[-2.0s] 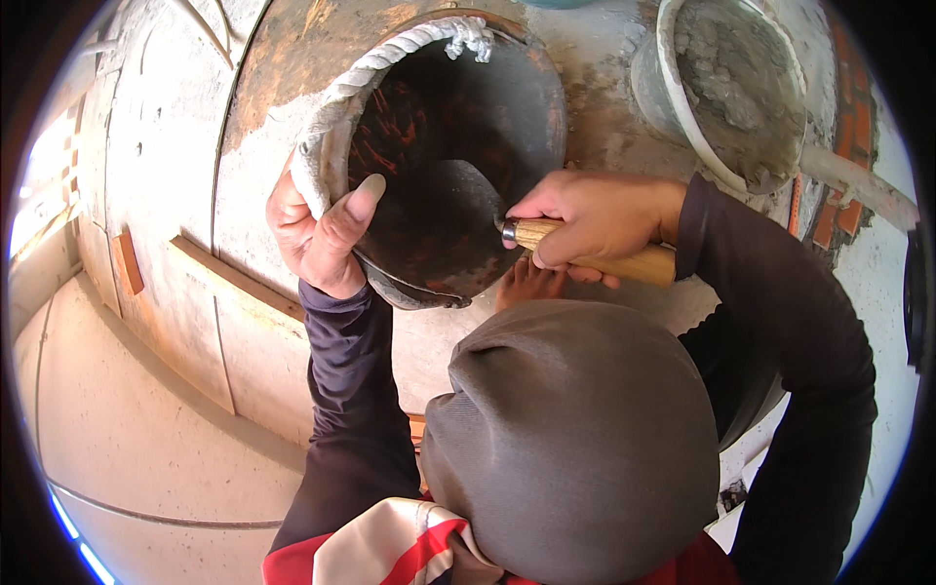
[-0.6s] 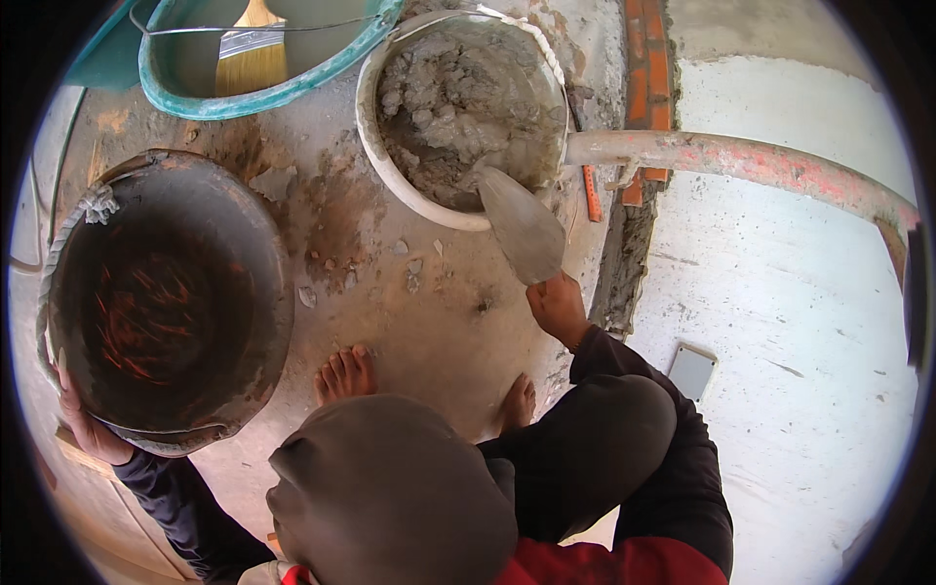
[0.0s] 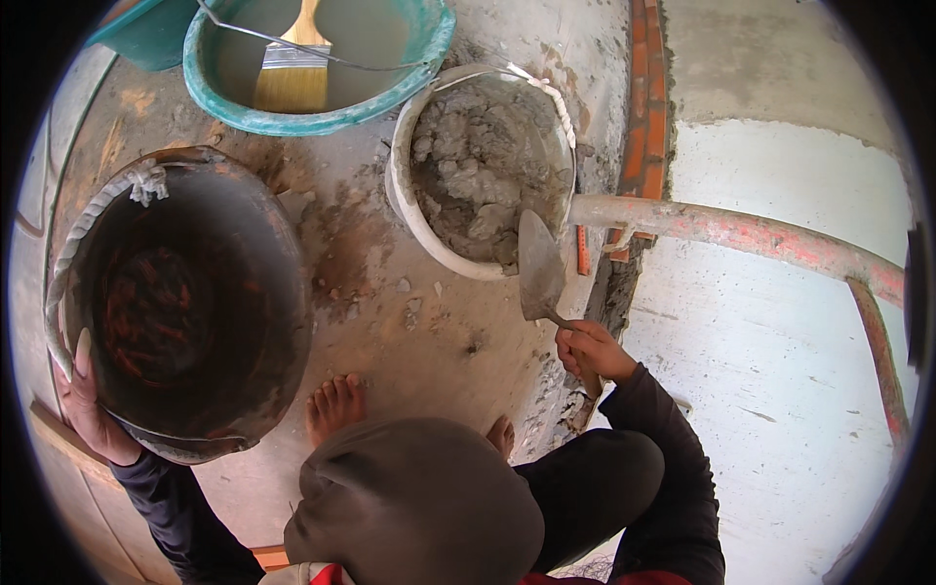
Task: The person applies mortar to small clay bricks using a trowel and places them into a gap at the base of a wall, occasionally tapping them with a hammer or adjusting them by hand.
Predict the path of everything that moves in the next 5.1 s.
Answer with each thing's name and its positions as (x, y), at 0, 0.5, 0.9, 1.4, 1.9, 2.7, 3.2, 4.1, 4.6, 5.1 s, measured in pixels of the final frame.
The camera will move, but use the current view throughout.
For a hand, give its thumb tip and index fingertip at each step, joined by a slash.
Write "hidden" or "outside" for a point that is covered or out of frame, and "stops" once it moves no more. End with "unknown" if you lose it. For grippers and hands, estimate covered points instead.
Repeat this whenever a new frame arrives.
dark bucket with rope handle: (183, 304) (175, 327) (187, 339) (180, 351) (219, 337) (208, 358) (149, 338) (76, 313) (77, 322) (77, 322)
trowel with wooden handle: (544, 290) (483, 279) (258, 288) (255, 322) (264, 273) (270, 360) (360, 320) (564, 320) (533, 313) (584, 306)
left hand: (73, 361)/(74, 311) (102, 354)/(89, 310) (117, 349)/(102, 297) (108, 356)/(92, 306) (183, 360)/(165, 332) (151, 379)/(125, 331) (62, 419)/(60, 370) (53, 411)/(53, 375) (85, 451)/(86, 460) (498, 468)/(479, 380)
right hand: (571, 341)/(572, 357) (558, 371)/(541, 336) (330, 362)/(309, 315) (337, 379)/(304, 341) (329, 339)/(309, 294) (334, 391)/(345, 381) (490, 398)/(459, 379) (566, 367)/(567, 358) (542, 366)/(542, 372) (574, 378)/(580, 376)

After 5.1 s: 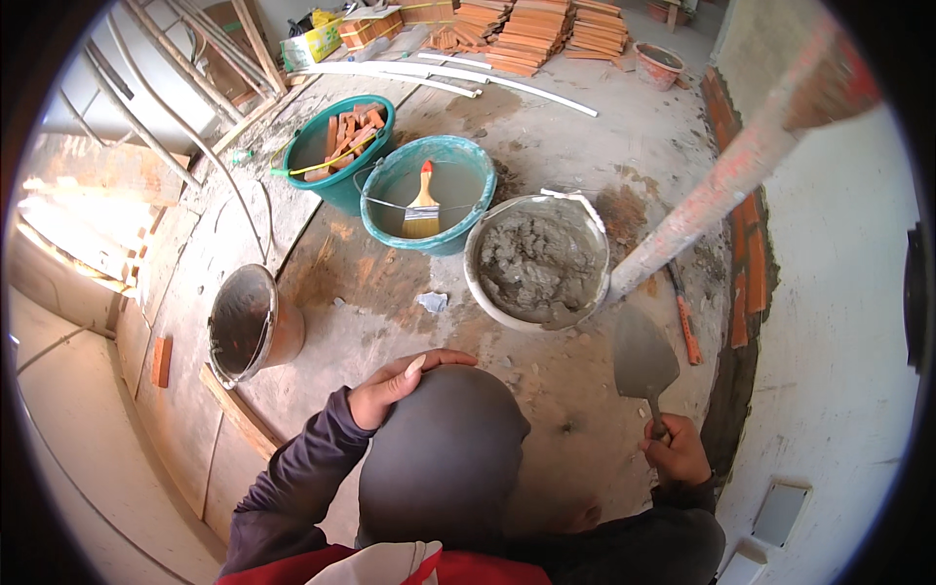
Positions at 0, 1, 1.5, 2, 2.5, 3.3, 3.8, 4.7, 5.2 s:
trowel with wooden handle: (646, 369) (629, 344) (645, 325) (646, 333) (659, 343) (661, 351) (654, 341) (642, 334) (637, 313)
long grooved clay brick: (331, 139) hidden hidden (324, 130) (315, 146) (328, 136) (311, 116) (343, 134) (265, 141)
left hand: (426, 376)/(469, 363) (322, 139)/(315, 139) (342, 142)/(347, 130) (326, 146)/(323, 143) (315, 129)/(315, 126) (332, 151)/(320, 154) (308, 98)/(303, 104) (319, 151)/(329, 149) (260, 120)/(272, 129)
right hand: (642, 446)/(650, 445) (638, 427)/(645, 425) (655, 417)/(659, 415) (654, 425)/(654, 428) (662, 436)/(665, 436) (655, 440)/(658, 438) (648, 433)/(651, 436) (639, 431)/(641, 433) (640, 389)/(653, 394)

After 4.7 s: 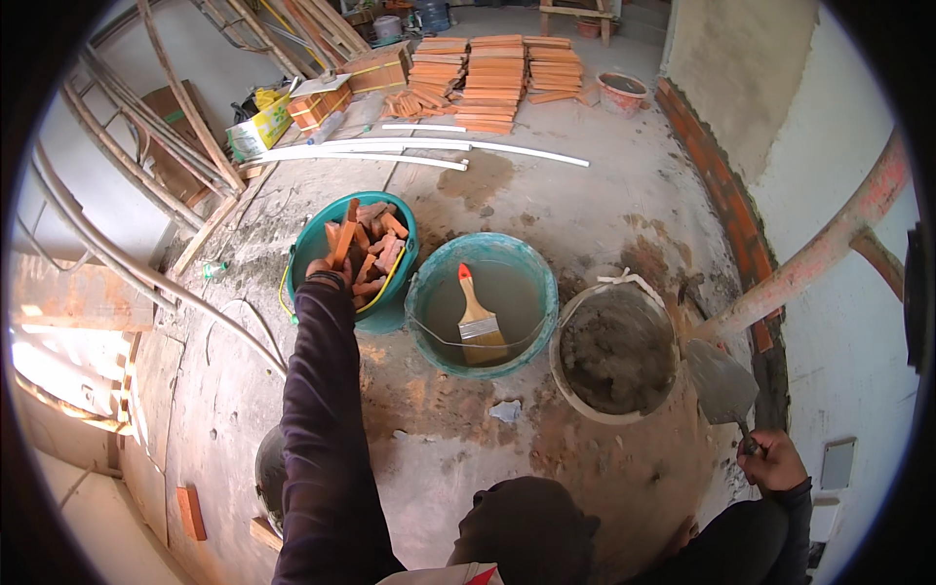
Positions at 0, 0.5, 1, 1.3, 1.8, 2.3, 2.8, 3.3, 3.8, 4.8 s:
trowel with wooden handle: (725, 390) (724, 378) (691, 358) (676, 366) (660, 383) (641, 391) (645, 399) (655, 405) (676, 388) (665, 388)
long grooved clay brick: (344, 237) (264, 267) (410, 415) (459, 434) (499, 436) (504, 453) (528, 436) (555, 418) (573, 407) (584, 405)
left hand: (319, 259)/(328, 254) (252, 240)/(270, 248) (395, 419)/(400, 368) (452, 445)/(452, 394) (483, 445)/(492, 394) (447, 429)/(483, 414) (472, 406)/(511, 386) (501, 386)/(540, 366) (522, 373)/(561, 358) (525, 372)/(564, 344)
right hand: (743, 464)/(744, 465) (745, 438)/(751, 436) (725, 390)/(735, 387) (712, 392)/(721, 391) (693, 393)/(710, 397) (672, 399)/(691, 408) (684, 418)/(693, 431) (693, 424)/(700, 437) (724, 421)/(722, 432) (707, 479)/(705, 459)

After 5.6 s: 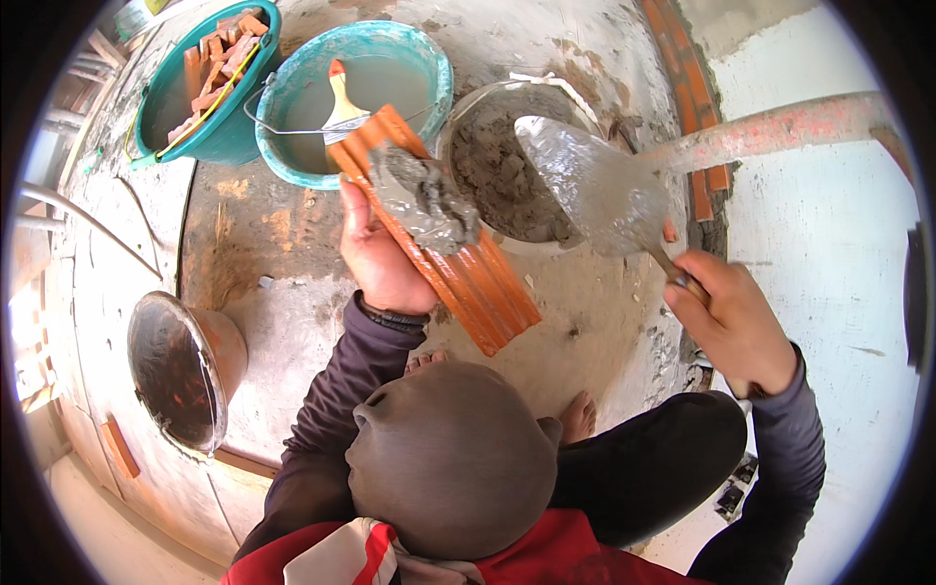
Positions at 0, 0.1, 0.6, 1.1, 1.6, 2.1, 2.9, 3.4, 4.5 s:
trowel with wooden handle: (611, 200) (599, 197) (573, 184) (553, 212) (620, 255) (596, 279) (630, 180) (612, 218) (633, 272)
long grooved clay brick: (434, 230) (427, 235) (404, 255) (405, 247) (428, 229) (427, 246) (394, 261) (390, 262) (450, 233)
left hand: (340, 185)/(412, 143) (329, 198)/(402, 154) (312, 223)/(373, 177) (311, 216)/(369, 176) (322, 202)/(373, 153) (323, 222)/(377, 178) (293, 252)/(329, 201) (297, 253)/(327, 207) (344, 206)/(395, 159)
right hand: (673, 292)/(681, 284) (657, 264)/(666, 257) (629, 215)/(639, 218) (604, 235)/(626, 255) (702, 341)/(705, 323) (667, 385)/(677, 359) (683, 189)/(692, 188) (669, 213)/(681, 200) (701, 379)/(704, 352)

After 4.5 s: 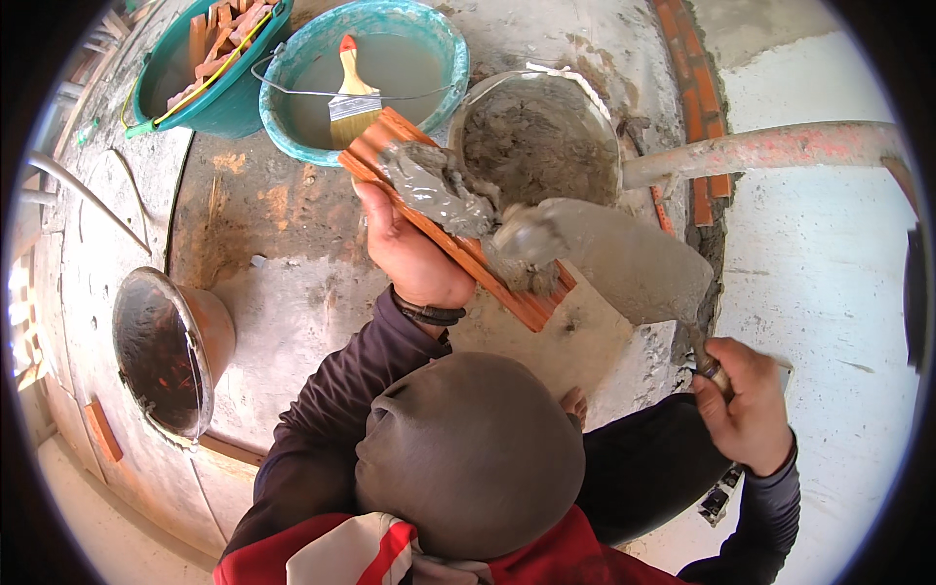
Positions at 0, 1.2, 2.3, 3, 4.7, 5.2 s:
trowel with wooden handle: (641, 271) (646, 229) (641, 169) (639, 178) (675, 184) (667, 202)
long grooved clay brick: (458, 219) (466, 231) (514, 260) (548, 249) (429, 136) (359, 112)
left hand: (348, 184)/(404, 138) (365, 174)/(437, 142) (435, 165)/(514, 148) (488, 122)/(570, 131) (308, 35)/outside (224, 41)/outside
right hand: (702, 382)/(707, 356) (726, 320)/(743, 295) (734, 242)/(739, 243) (690, 244)/(690, 268) (698, 302)/(696, 280) (701, 302)/(696, 265)

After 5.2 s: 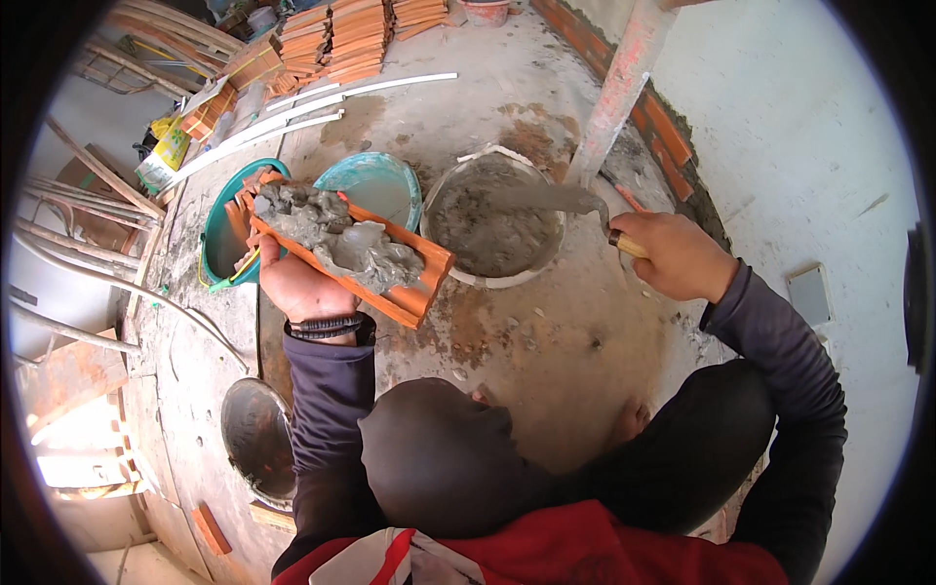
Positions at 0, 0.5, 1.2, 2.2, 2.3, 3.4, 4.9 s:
trowel with wooden handle: (573, 202) (557, 216) hidden (493, 231) stops
long grooved clay brick: (348, 246) (369, 248) (371, 229) (356, 233) (353, 235) (662, 268) (682, 253)
left hand: (263, 229)/(285, 189) (282, 233)/(303, 189) (282, 214)/(300, 167) (268, 230)/(289, 182) (268, 230)/(288, 181) (616, 216)/(635, 191) (666, 215)/(677, 221)
right hand: (645, 259)/(625, 233) (531, 256)/(530, 247) (540, 235)/(537, 237) (552, 249)/(553, 240) (567, 264)/(567, 254) (661, 514)/(645, 498) (705, 324)/(695, 324)

